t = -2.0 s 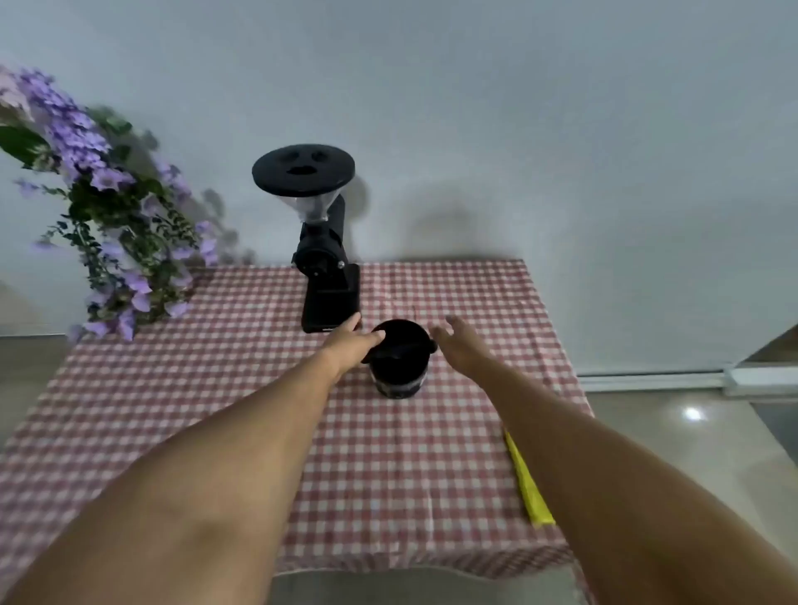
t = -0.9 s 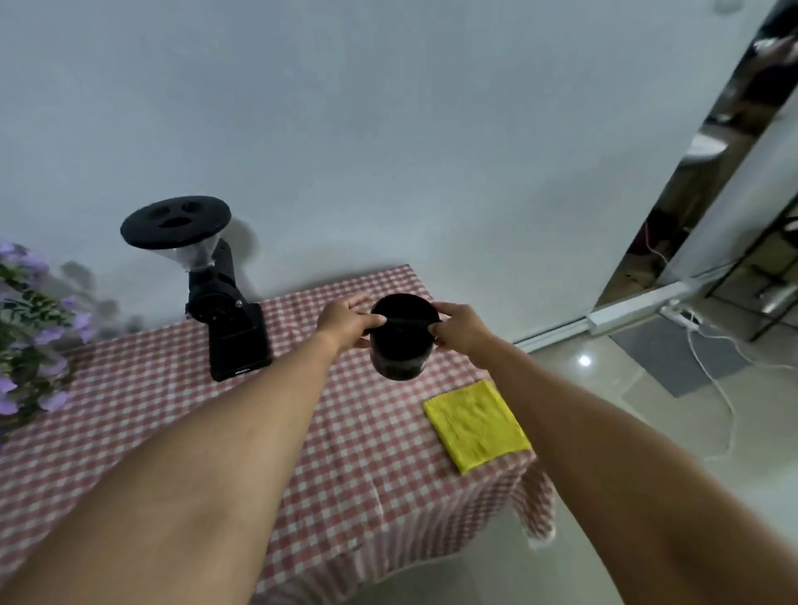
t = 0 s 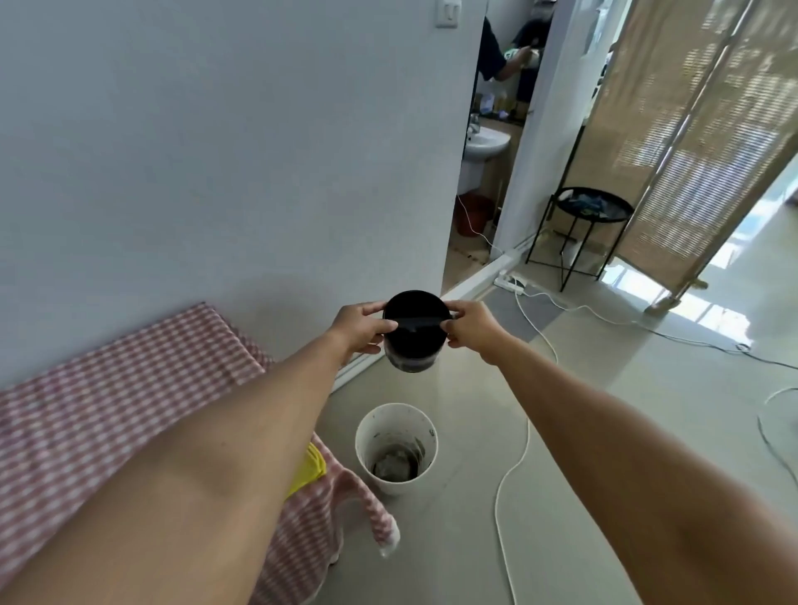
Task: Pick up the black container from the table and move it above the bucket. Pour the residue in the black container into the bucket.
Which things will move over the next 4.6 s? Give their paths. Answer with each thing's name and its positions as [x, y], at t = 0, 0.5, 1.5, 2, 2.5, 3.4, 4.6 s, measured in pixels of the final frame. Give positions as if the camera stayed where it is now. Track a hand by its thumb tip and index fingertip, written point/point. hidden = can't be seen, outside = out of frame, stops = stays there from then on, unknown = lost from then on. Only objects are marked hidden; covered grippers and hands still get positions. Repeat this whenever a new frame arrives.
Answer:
black container: [414, 329] [423, 325] [410, 358] [406, 380] [403, 402] [396, 419] [410, 407]
left hand: [393, 328]/[388, 306] [407, 325]/[402, 308] [397, 348]/[394, 351] [400, 375]/[395, 375] [403, 403]/[393, 392] [402, 437]/[392, 412] [404, 400]/[399, 401]
right hand: [446, 328]/[439, 310] [452, 324]/[442, 312] [431, 362]/[424, 353] [423, 376]/[416, 365] [420, 399]/[415, 390] [435, 442]/[432, 418] [426, 394]/[424, 391]

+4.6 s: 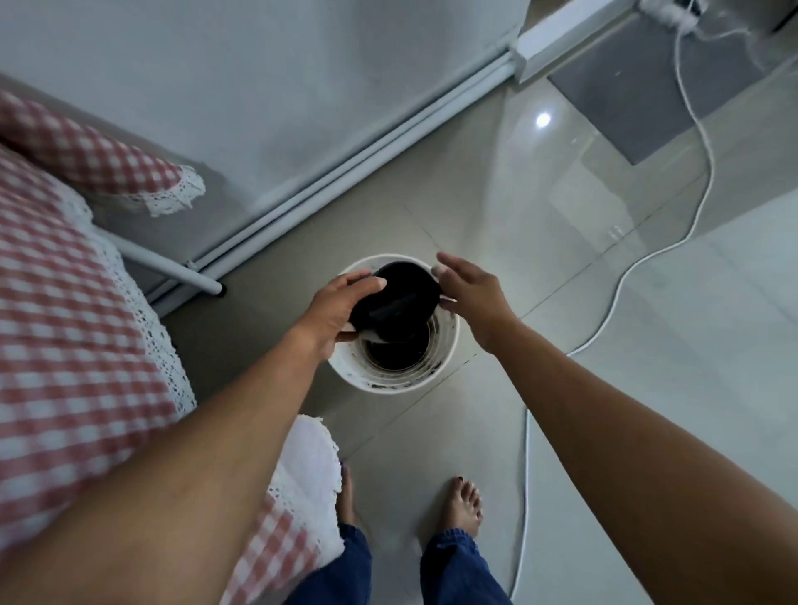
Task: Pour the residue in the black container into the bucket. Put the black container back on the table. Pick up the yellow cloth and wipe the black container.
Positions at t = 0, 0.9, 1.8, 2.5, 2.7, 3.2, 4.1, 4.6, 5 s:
black container: [397, 301] hidden hidden outside outside outside outside outside outside

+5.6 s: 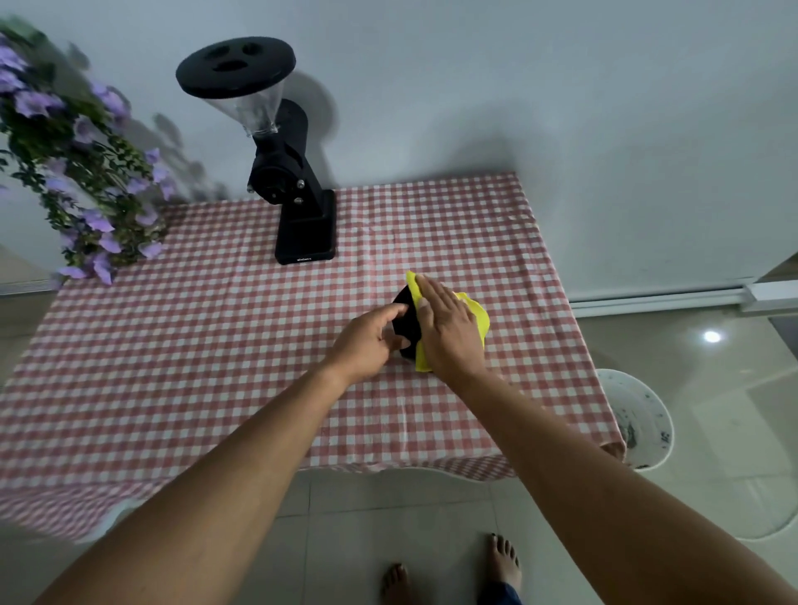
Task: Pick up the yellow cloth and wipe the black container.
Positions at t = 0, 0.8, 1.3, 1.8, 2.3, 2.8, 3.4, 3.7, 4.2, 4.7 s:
black container: [408, 323] [403, 311] [392, 311] [403, 323] [392, 316] [380, 322] [389, 320] [386, 336] [390, 328] [373, 328]
yellow cloth: [449, 321] [431, 323] [419, 315] [430, 333] [437, 313] [430, 318] [409, 343] [411, 352] [411, 354] [409, 338]
left hand: [398, 338]/[408, 305] [396, 315]/[404, 310] [386, 324]/[397, 316] [379, 336]/[389, 336] [397, 316]/[405, 316] [386, 324]/[395, 320] [373, 337]/[379, 335] [378, 318]/[375, 321] [381, 326]/[382, 328] [372, 335]/[379, 327]
right hand: [425, 299]/[420, 275] [431, 297]/[425, 277] [417, 301]/[417, 272] [443, 296]/[434, 292] [413, 291]/[405, 278] [396, 296]/[390, 278] [430, 314]/[425, 295] [431, 322]/[421, 315] [427, 323]/[425, 300] [403, 307]/[396, 285]

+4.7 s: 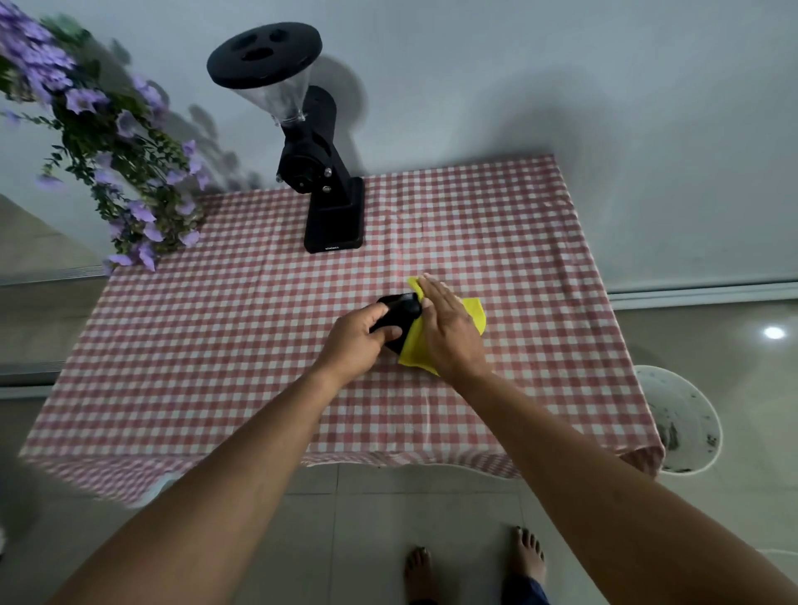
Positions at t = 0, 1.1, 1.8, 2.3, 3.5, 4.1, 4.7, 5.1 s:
black container: [398, 319] [406, 327] [402, 318] [414, 324] [407, 326] [405, 323] [415, 332] [412, 351]
yellow cloth: [431, 332] [434, 340] [424, 359] [454, 352] [432, 339] [433, 352] [447, 349] [439, 366]
left hand: [397, 326]/[403, 318] [400, 313]/[396, 301] [402, 340]/[383, 304] [402, 346]/[385, 304] [399, 350]/[395, 303] [393, 351]/[387, 303] [394, 362]/[403, 309] [408, 345]/[406, 317]
right hand: [428, 299]/[422, 275] [454, 296]/[445, 289] [431, 305]/[432, 285] [463, 300]/[450, 306] [432, 289]/[437, 281] [441, 308]/[443, 287] [456, 300]/[439, 310] [451, 323]/[433, 328]

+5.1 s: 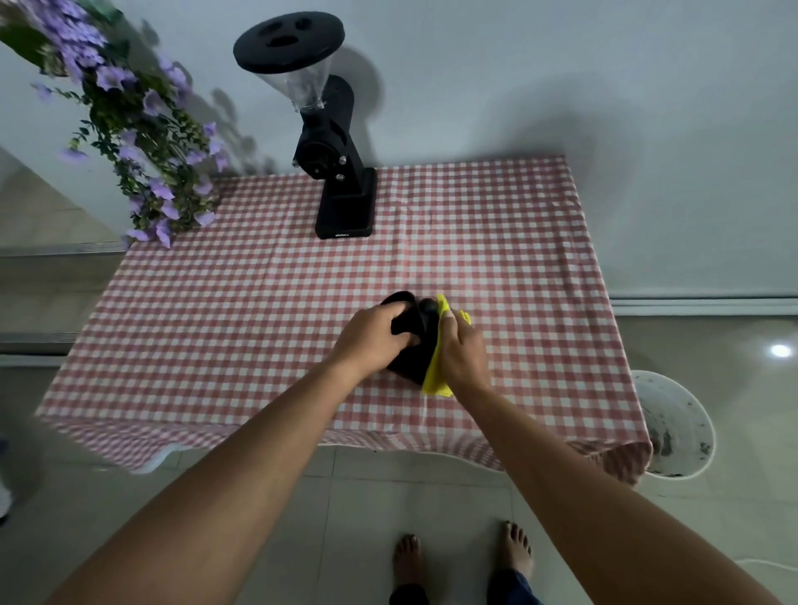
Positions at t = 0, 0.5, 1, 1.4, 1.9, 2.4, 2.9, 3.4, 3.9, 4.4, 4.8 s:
black container: [414, 337] [399, 328] [407, 335] [410, 333] [410, 337] [404, 336] [407, 339] [421, 351] [432, 329] [429, 304] [431, 315]
yellow cloth: [439, 352] [422, 348] [446, 340] [444, 348] [455, 342] [459, 347] [447, 327] [470, 349] [471, 333] [463, 344] [481, 329]
left hand: [410, 330]/[410, 304] [383, 327]/[397, 310] [403, 326]/[410, 306] [412, 322]/[417, 299] [409, 308]/[399, 284] [376, 311]/[375, 317] [389, 328]/[385, 342] [417, 321]/[413, 331] [425, 319]/[422, 298] [420, 302]/[415, 270] [426, 268]/[428, 286]
right hand: [452, 311]/[435, 315] [428, 313]/[424, 294] [435, 296]/[425, 294] [440, 327]/[438, 312] [458, 302]/[453, 298] [450, 310]/[458, 307] [433, 311]/[432, 288] [444, 318]/[434, 302] [463, 302]/[451, 292] [466, 306]/[469, 325] [467, 285]/[470, 300]

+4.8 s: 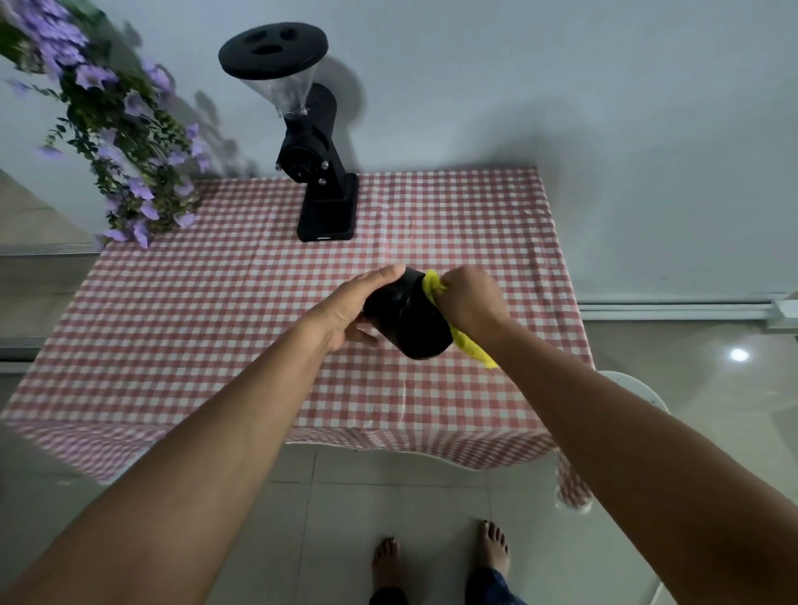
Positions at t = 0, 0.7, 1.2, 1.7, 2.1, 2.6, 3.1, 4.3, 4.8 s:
black container: [409, 313] [395, 305] [396, 296] [403, 303] [392, 297] [400, 289] [399, 295] [411, 303] [404, 308]
yellow cloth: [456, 327] [454, 293] [409, 307] [427, 286] [407, 315] [436, 273] [464, 274] [430, 269] [448, 311]
left hand: [404, 268]/[406, 286] [385, 295]/[378, 294] [397, 286]/[385, 277] [400, 290]/[388, 280] [392, 286]/[383, 283] [393, 275]/[383, 279] [387, 283]/[378, 284] [413, 282]/[400, 280] [396, 296]/[391, 304]
right hand: [444, 285]/[447, 299] [464, 267]/[458, 275] [424, 307]/[408, 290] [441, 301]/[427, 272] [414, 316]/[394, 300] [445, 272]/[438, 255] [466, 261]/[456, 252] [448, 265]/[442, 261] [446, 293]/[443, 289]

